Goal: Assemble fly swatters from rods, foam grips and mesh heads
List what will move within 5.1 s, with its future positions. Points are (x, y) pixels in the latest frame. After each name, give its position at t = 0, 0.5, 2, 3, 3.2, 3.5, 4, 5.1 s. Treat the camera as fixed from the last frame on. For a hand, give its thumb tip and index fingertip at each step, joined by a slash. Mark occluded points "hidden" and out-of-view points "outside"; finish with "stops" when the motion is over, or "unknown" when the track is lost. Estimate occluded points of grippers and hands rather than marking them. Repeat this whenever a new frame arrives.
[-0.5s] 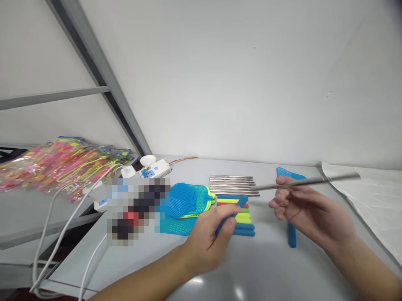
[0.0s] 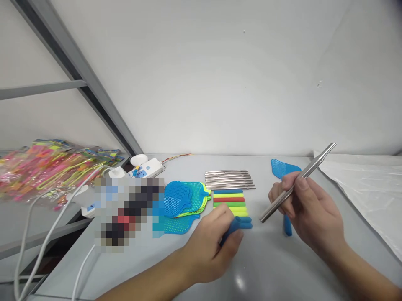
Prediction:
telescopic metal rod: (298, 181) (287, 192) (259, 215) (154, 230) (141, 234) (143, 235) (227, 184) (265, 205)
blue foam grip: (230, 230) (242, 235) (243, 236) outside outside outside (212, 226) (236, 249)
blue mesh swatter head: (178, 197) (178, 197) (178, 197) (173, 204) (172, 203) (173, 203) hidden (291, 175)
left hand: (240, 232)/(233, 243) (247, 243)/(239, 250) (252, 243)/(264, 246) (153, 234)/(167, 251) (141, 237)/(157, 251) (141, 240)/(157, 250) (227, 180)/(232, 201) (257, 213)/(268, 236)
right hand: (298, 181)/(284, 189) (283, 194)/(273, 204) (264, 199)/(258, 220) (166, 203)/(183, 184) (168, 206)/(182, 190) (164, 202)/(179, 194) unknown

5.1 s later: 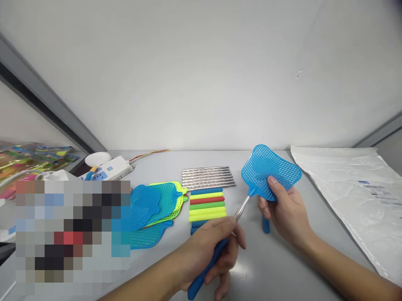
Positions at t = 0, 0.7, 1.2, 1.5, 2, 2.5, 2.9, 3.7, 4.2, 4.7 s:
telescopic metal rod: (242, 208) (239, 208) (240, 209) (239, 210) (237, 211) (239, 215) (245, 224) (258, 219) (256, 206) (265, 201)
blue foam grip: (209, 266) (204, 262) (205, 258) (205, 255) (206, 256) (200, 274) (195, 291) (187, 297) (186, 293) outside
blue mesh swatter head: (270, 173) (262, 174) (261, 174) (261, 172) (261, 175) (266, 178) (278, 188) (327, 157) (314, 151) (341, 135)
left hand: (235, 218)/(245, 245) (232, 217)/(240, 241) (234, 221)/(241, 243) (229, 221)/(233, 242) (230, 218)/(235, 241) (236, 223)/(233, 247) (243, 231)/(245, 250) (245, 231)/(242, 257) (240, 222)/(244, 245) (241, 229)/(244, 253)
right hand: (270, 178)/(268, 199) (262, 181)/(264, 207) (260, 182)/(263, 204) (260, 181)/(266, 202) (257, 187)/(266, 210) (259, 192)/(267, 215) (252, 206)/(262, 231) (291, 169)/(282, 181) (266, 180)/(260, 198) (289, 161)/(279, 170)

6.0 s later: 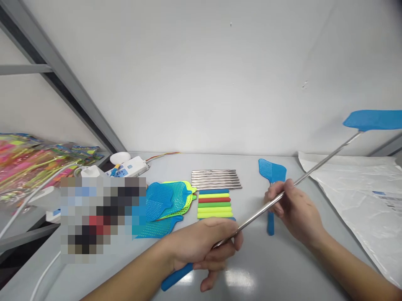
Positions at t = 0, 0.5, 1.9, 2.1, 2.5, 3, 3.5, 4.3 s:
telescopic metal rod: (286, 191) (300, 182) (318, 207) (312, 203) (322, 191) (318, 197) (334, 193) (356, 212)
blue foam grip: (180, 274) (166, 259) (161, 243) (171, 237) (193, 223) (214, 211) (213, 205) (216, 208)
blue mesh swatter head: (376, 120) outside hidden hidden hidden hidden hidden hidden
left hand: (238, 225)/(241, 249) (229, 219)/(218, 242) (179, 230)/(179, 237) unknown
right hand: (285, 181)/(269, 198) (298, 168)/(285, 185) (356, 188)/(327, 200) (353, 186)/(332, 203) (389, 177)/(353, 179) (300, 195)/(284, 196) (320, 189)/(305, 195) (309, 186)/(289, 179)

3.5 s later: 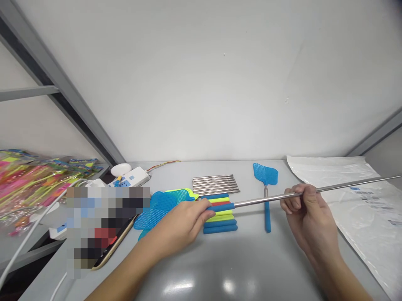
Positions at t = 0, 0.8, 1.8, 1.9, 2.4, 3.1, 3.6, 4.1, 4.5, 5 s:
telescopic metal rod: (314, 191) (329, 205) (305, 189) (302, 188) (285, 193) (255, 185) (239, 182) (236, 191) (234, 189) (238, 195)
blue foam grip: (217, 209) (221, 212) (211, 200) (210, 200) (216, 208) (210, 198) (202, 194) (209, 198) (206, 199) (217, 209)
blue mesh swatter head: hidden hidden outside outside (394, 179) (325, 170) (291, 166) (285, 176) (276, 176) (277, 172)
left hand: (214, 213)/(213, 220) (213, 212)/(206, 224) (204, 204)/(200, 213) (205, 203)/(200, 213) (213, 208)/(208, 219) (207, 201)/(202, 210) (200, 198)/(198, 203) (207, 201)/(204, 213) (207, 204)/(208, 200) (217, 206)/(217, 228)
right hand: (305, 189)/(293, 195) (297, 187)/(280, 182) (339, 163)/(350, 179) (334, 165)/(343, 180) (285, 171)/(279, 184) (290, 165)/(275, 167) (289, 165)/(285, 173) (277, 176)/(277, 189) (268, 177)/(270, 188) (271, 175)/(268, 184)

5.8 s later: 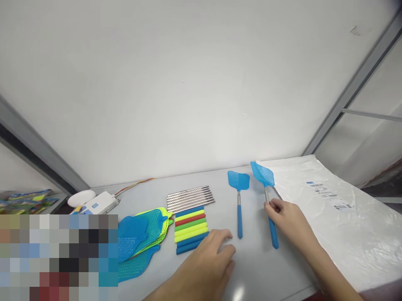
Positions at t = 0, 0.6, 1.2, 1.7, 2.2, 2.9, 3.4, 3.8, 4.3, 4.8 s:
telescopic metal rod: (267, 196) (251, 202) (247, 201) hidden hidden (249, 206) stops
blue foam grip: (273, 232) (254, 234) (250, 232) (248, 235) stops
blue mesh swatter head: (263, 175) (250, 183) (246, 184) stops
assembled blue fly swatter: (239, 199) (234, 202) (229, 206) stops
telescopic metal rod: (188, 189) (188, 189) (188, 189) (188, 189) (183, 192) (238, 184) (227, 194) (228, 214) (228, 203) (218, 218)
blue foam grip: (190, 247) (190, 247) (190, 247) (190, 247) (189, 256) (196, 260) (188, 254) (194, 266) (196, 251) (187, 247)
left hand: (228, 262)/(237, 255) (243, 244)/(244, 240) (235, 271)/(234, 256) (201, 264)/(193, 262) (195, 260)/(186, 258) (190, 270)/(187, 269) (190, 259)/(195, 251) (202, 270)/(208, 266) (199, 259)/(207, 249) (191, 253)/(200, 238)
right hand: (264, 204)/(277, 218) (251, 208)/(255, 220) (244, 206)/(252, 221) (208, 195)/(219, 204) (184, 193)/(186, 194) (236, 177)/(230, 173) (223, 192)/(219, 202) (219, 220)/(214, 232) (220, 209)/(216, 220) (206, 226)/(198, 221)

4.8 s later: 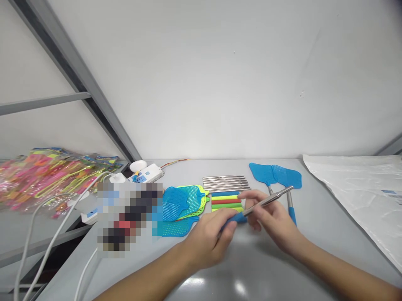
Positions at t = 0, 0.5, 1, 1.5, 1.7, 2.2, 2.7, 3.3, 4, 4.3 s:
telescopic metal rod: (264, 201) (245, 198) (242, 214) (233, 229) hidden hidden hidden outside (210, 244) (157, 255)
blue foam grip: (232, 221) (219, 206) (214, 214) (208, 230) (213, 231) (216, 229) (203, 230) hidden (161, 268) outside
left hand: (233, 227)/(242, 216) (223, 211)/(231, 201) (195, 182)/(224, 196) (189, 182)/(224, 201) (191, 185)/(226, 206) (202, 186)/(223, 213) (181, 204)/(212, 222) (131, 250)/(178, 269) (154, 242)/(157, 265) (145, 279)/(153, 287)
right hand: (251, 206)/(241, 200) (256, 200)/(252, 197) (244, 218)/(250, 226) (243, 228)/(246, 243) (242, 232)/(245, 249) (236, 237)/(240, 247) (227, 239)/(231, 257) outside (214, 251)/(227, 261) (162, 248)/(164, 244)

